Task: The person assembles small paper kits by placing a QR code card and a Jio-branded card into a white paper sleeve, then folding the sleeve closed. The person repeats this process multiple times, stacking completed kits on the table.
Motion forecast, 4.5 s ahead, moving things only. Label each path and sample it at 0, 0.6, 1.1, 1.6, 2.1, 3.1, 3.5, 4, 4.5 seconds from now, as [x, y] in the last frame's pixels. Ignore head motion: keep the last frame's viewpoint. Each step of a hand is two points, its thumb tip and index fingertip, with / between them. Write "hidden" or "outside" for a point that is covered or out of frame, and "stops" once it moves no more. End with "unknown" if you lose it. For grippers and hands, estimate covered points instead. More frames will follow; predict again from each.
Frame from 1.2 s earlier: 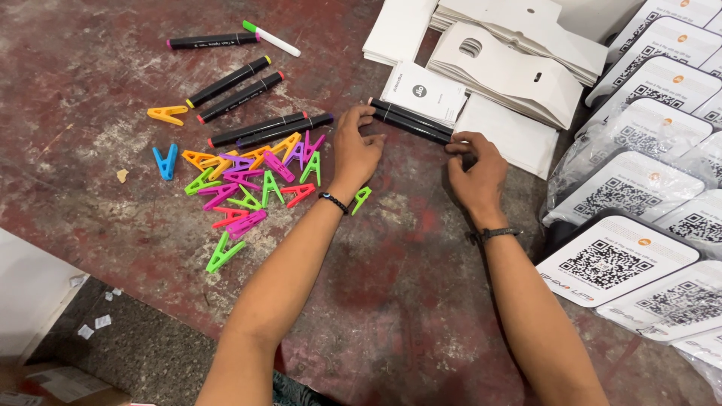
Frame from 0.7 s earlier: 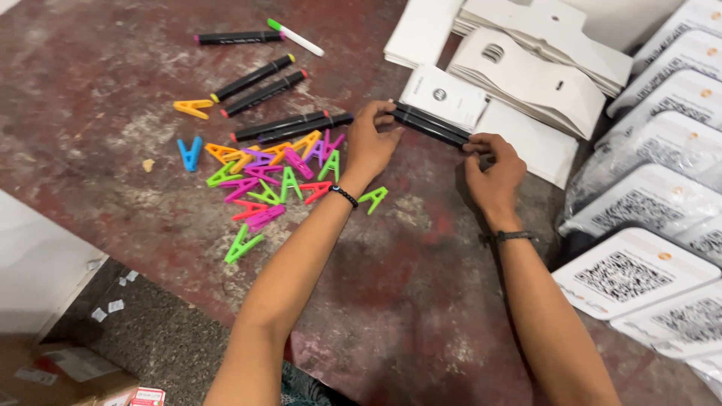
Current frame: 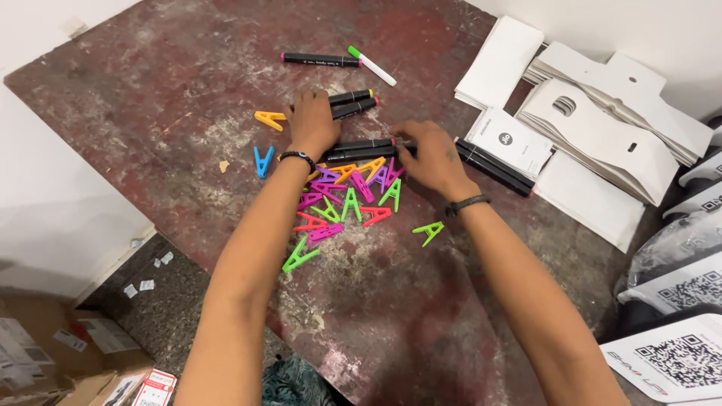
pair of black markers with yellow and red ends: [336, 106] [471, 166] [507, 189] [506, 184] [498, 174] stops
left hand: [332, 120]/[324, 95] [454, 160]/[456, 154] [473, 191]/[478, 163] [466, 181]/[481, 145] [467, 174]/[468, 140] [455, 159]/[453, 140] [460, 166]/[459, 127] [448, 171]/[457, 120] [449, 170]/[459, 120]
right hand: [403, 150]/[396, 132] [495, 176]/[500, 148] [511, 206]/[526, 182] [510, 206]/[522, 190] [508, 198]/[521, 177] [533, 196]/[542, 191] [546, 193]/[559, 180] [503, 200]/[533, 159] [492, 203]/[519, 162]

